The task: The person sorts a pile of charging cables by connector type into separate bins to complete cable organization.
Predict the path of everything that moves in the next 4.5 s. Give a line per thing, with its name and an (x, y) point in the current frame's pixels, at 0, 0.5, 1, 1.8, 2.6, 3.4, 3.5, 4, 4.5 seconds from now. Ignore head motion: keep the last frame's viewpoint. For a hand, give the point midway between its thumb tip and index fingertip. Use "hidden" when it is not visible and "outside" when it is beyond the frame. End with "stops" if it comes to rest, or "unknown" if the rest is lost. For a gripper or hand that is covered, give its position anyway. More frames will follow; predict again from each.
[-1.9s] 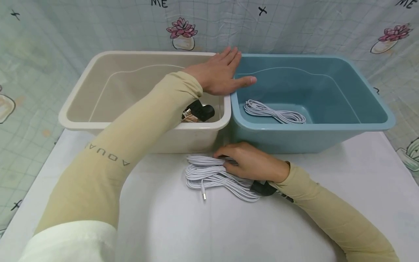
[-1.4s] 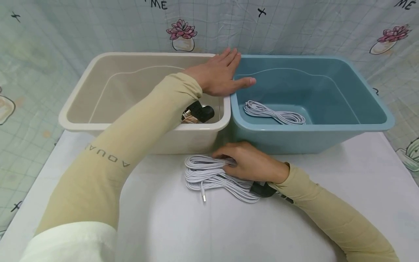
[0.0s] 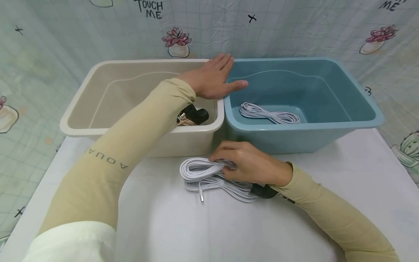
coiled white charging cable: (219, 166) (222, 166) (225, 164) (230, 164) (233, 169) (236, 167) (238, 165) (244, 153) (252, 132)
right hand: (216, 165) (221, 165) (223, 164) (229, 163) (232, 168) (237, 167) (239, 165) (243, 154) (251, 132)

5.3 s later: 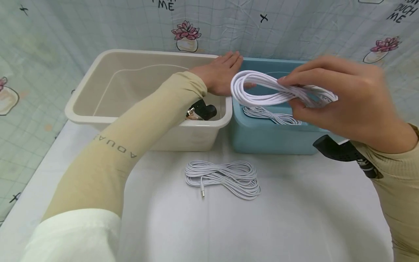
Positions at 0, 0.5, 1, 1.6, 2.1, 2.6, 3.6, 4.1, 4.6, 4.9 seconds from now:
coiled white charging cable: (288, 90) (299, 74) (304, 62) (295, 59) (290, 65) (287, 70) (287, 77) (272, 107) (271, 116) (271, 116)
right hand: (289, 92) (301, 74) (302, 61) (292, 55) (287, 61) (285, 66) (284, 75) (287, 70) (285, 71) (283, 69)

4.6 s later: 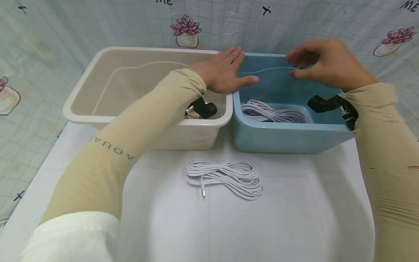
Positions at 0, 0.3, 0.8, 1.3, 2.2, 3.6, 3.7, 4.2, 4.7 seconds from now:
right hand: (289, 66) (287, 64) (279, 66) (270, 84) (234, 135) (213, 168) (212, 168) (211, 168) (209, 172)

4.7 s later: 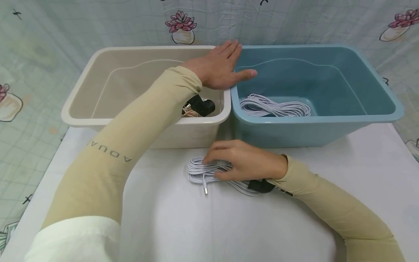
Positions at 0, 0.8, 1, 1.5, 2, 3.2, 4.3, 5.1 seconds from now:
thick coiled white charging cable: (217, 172) (217, 172) (217, 172) (221, 170) (220, 170) (222, 167) (224, 163) (226, 162)
right hand: (208, 171) (209, 175) (209, 174) (210, 172) (211, 171) (213, 164) (214, 162) (214, 161)

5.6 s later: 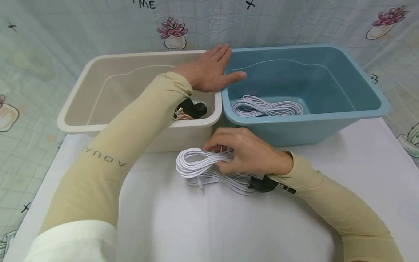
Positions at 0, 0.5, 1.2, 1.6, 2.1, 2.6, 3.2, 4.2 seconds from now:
thick coiled white charging cable: (219, 158) (220, 159) (217, 156) (219, 149) (226, 132) (233, 106) (253, 76) (278, 56)
right hand: (209, 158) (209, 159) (205, 157) (207, 150) (217, 131) (225, 104) (245, 75) (271, 50)

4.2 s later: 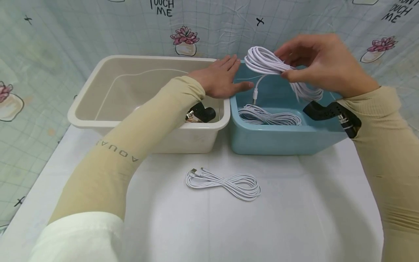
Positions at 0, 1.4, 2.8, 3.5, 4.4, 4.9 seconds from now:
thick coiled white charging cable: (287, 70) (286, 78) (274, 105) (268, 113) stops
right hand: (280, 64) (279, 75) (278, 76) (278, 74) (276, 68) (275, 72)

